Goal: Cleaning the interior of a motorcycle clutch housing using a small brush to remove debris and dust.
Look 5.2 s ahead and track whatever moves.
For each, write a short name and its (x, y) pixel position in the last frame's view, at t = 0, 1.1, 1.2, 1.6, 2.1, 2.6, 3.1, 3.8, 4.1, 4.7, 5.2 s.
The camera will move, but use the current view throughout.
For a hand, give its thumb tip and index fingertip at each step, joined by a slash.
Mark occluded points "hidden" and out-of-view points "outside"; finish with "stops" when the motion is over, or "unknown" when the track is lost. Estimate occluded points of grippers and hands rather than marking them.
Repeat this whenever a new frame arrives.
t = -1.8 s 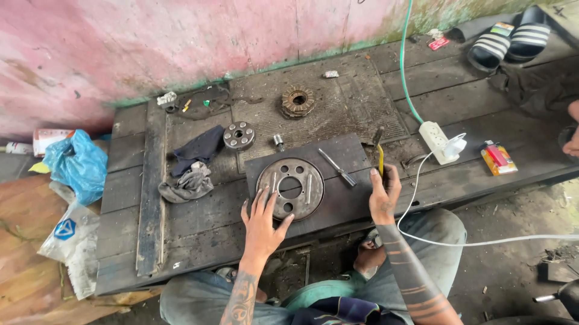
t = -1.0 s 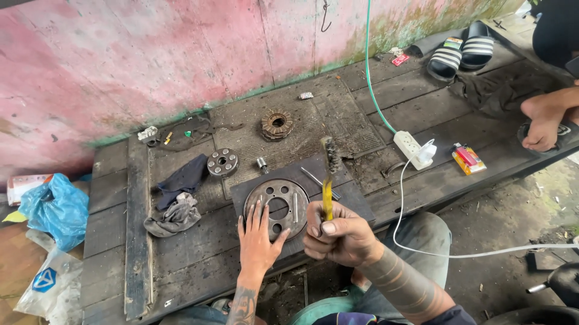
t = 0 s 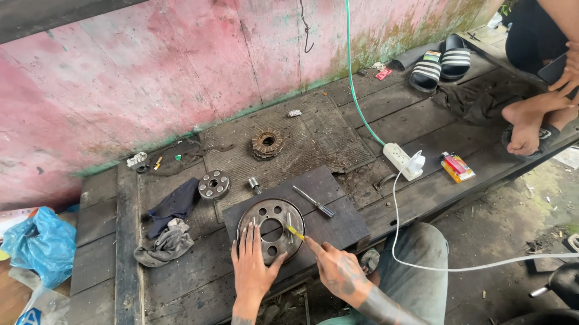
yellow-handled small brush: (301, 237) (303, 216) (290, 206) (295, 203) (276, 198) (278, 195) (257, 211) (264, 233) (263, 236) (282, 211) (300, 220)
left hand: (287, 252)/(255, 225) (288, 253)/(259, 225) (286, 254)/(259, 226) (286, 254)/(259, 225) (285, 254)/(259, 227) (302, 266)/(287, 238) (297, 261)/(288, 241) stops
right hand: (320, 258)/(308, 236) (322, 239)/(309, 218) (310, 222)/(294, 210) (314, 211)/(304, 204) (286, 199)/(279, 197) (286, 191)/(282, 187) (265, 205)/(262, 204) (271, 228)/(270, 230) (268, 230)/(268, 229) (294, 213)/(286, 207) (315, 229)/(306, 222)

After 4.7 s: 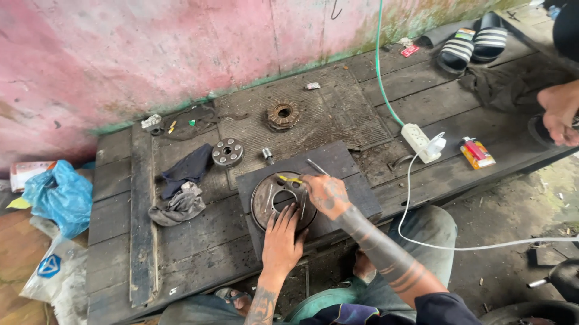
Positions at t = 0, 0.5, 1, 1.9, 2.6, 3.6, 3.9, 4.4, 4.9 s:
yellow-handled small brush: (297, 181) (314, 191) (319, 208) (313, 227) (317, 226) (306, 236) (313, 218) (322, 191) (317, 197)
left hand: (307, 230)/(301, 209) (308, 229)/(301, 210) (312, 228)/(300, 212) (310, 230)/(287, 203) (300, 234)/(287, 208) (296, 241)/(286, 210) stops
right hand: (308, 184)/(301, 178) (329, 201)/(320, 193) (330, 215)/(326, 210) (327, 234)/(320, 227) (330, 239)/(321, 225) (321, 244)/(317, 240) (333, 234)/(328, 225) (335, 204)/(332, 196) (330, 210)/(325, 203)

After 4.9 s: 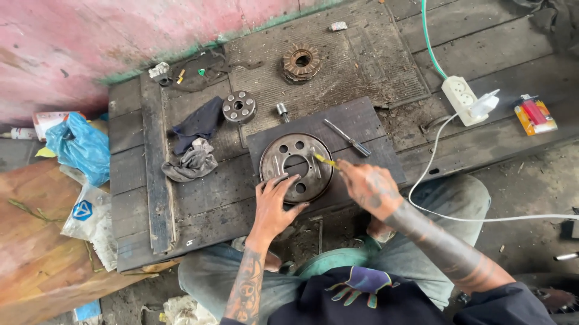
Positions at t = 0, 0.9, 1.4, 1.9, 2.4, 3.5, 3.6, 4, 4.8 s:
yellow-handled small brush: (331, 162) (323, 142) (341, 175) (327, 186) (333, 173) (309, 138) (319, 140) (320, 140) (339, 164)
round metal clutch housing: (296, 168) (296, 167) (294, 163) (290, 157) (289, 160) (284, 169) stops
left hand: (306, 204)/(298, 175) (309, 203)/(302, 179) (331, 205)/(313, 172) (301, 192)/(299, 181) (297, 198)/(294, 196) (314, 193)/(295, 171) (312, 192)/(294, 171) (312, 193)/(295, 171) (305, 200)/(298, 174)
right hand: (345, 177)/(340, 169) (336, 155)/(329, 147) (353, 189)/(349, 178) (339, 197)/(337, 188) (344, 181)/(342, 174) (320, 141)/(317, 139) (331, 143)/(325, 139) (336, 142)/(329, 141) (349, 174)/(347, 171)

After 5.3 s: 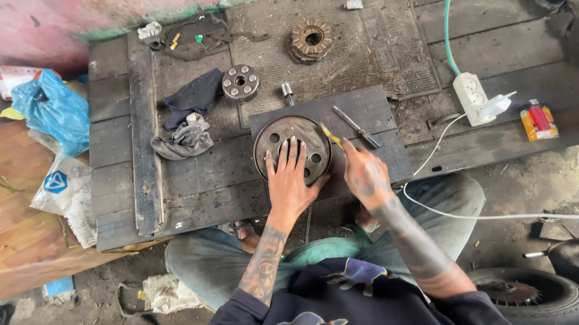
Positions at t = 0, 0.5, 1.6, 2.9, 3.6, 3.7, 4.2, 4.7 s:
yellow-handled small brush: (337, 141) (314, 125) (315, 136) (319, 149) (290, 128) (304, 135) (333, 142) (345, 186)
left hand: (329, 178)/(304, 144) (328, 179)/(305, 144) (328, 180)/(307, 148) (324, 181)/(306, 157) (323, 184)/(306, 162) (321, 183)/(306, 160) (322, 182)/(305, 157) (315, 184)/(304, 159)
right hand: (347, 156)/(343, 142) (331, 139)/(320, 129) (330, 143)/(320, 137) (340, 168)/(327, 153) (307, 141)/(294, 129) (320, 147)/(312, 136) (346, 157)/(340, 142) (358, 196)/(349, 187)

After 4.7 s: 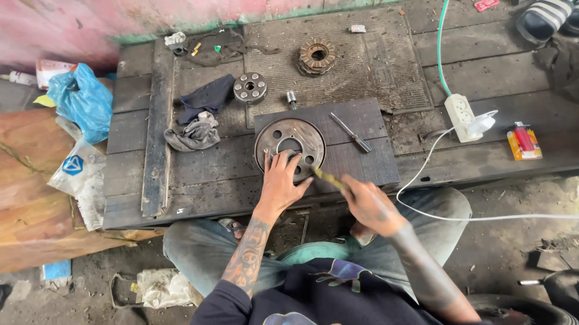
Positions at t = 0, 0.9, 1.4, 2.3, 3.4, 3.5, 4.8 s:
yellow-handled small brush: (336, 182) (355, 183) (335, 162) (285, 155) (335, 138) (319, 140) (301, 143)
round metal clutch housing: (289, 151) (281, 159) (300, 160) (302, 155) (303, 160) (304, 161) (307, 165)
left hand: (310, 180)/(301, 157) (256, 160)/(252, 162) (285, 171)/(262, 151) (285, 172)/(266, 149) (272, 174)/(266, 153) stops
right hand: (347, 192)/(339, 184) (365, 199)/(357, 186) (344, 177)/(337, 161) (301, 165)/(291, 155) (348, 142)/(343, 140) (340, 141)/(331, 139) (300, 146)/(300, 134)

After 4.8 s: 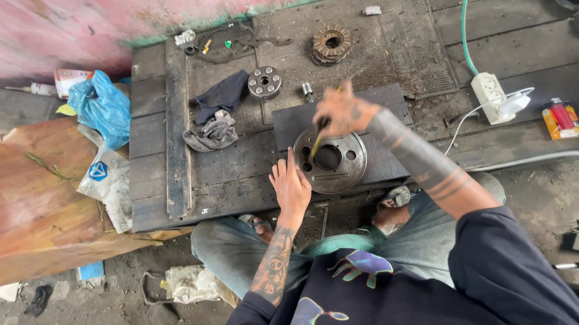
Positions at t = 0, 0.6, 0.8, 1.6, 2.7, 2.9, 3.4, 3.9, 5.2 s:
yellow-handled small brush: (320, 135) (321, 139) (314, 148) (354, 118) (358, 171) (367, 155) (364, 167) (367, 162) (366, 161)
round metal clutch housing: (329, 158) (329, 157) (330, 158) (327, 157) (325, 155) (326, 159) (320, 169) (316, 164) (316, 165)
left hand: (296, 168)/(290, 149) (296, 168)/(290, 148) (296, 169)/(290, 149) (295, 168)/(287, 147) (293, 168)/(284, 148) (295, 172)/(281, 151) (287, 161)/(289, 164) (284, 168)/(274, 162) (286, 171)/(273, 163)
right hand: (320, 139)/(319, 127) (319, 139)/(320, 133) (316, 148)/(316, 140) (358, 120)/(363, 115) (360, 173)/(365, 170) (375, 153)/(377, 153) (366, 174)/(373, 171) (373, 168)/(379, 164) (362, 170)/(363, 167)

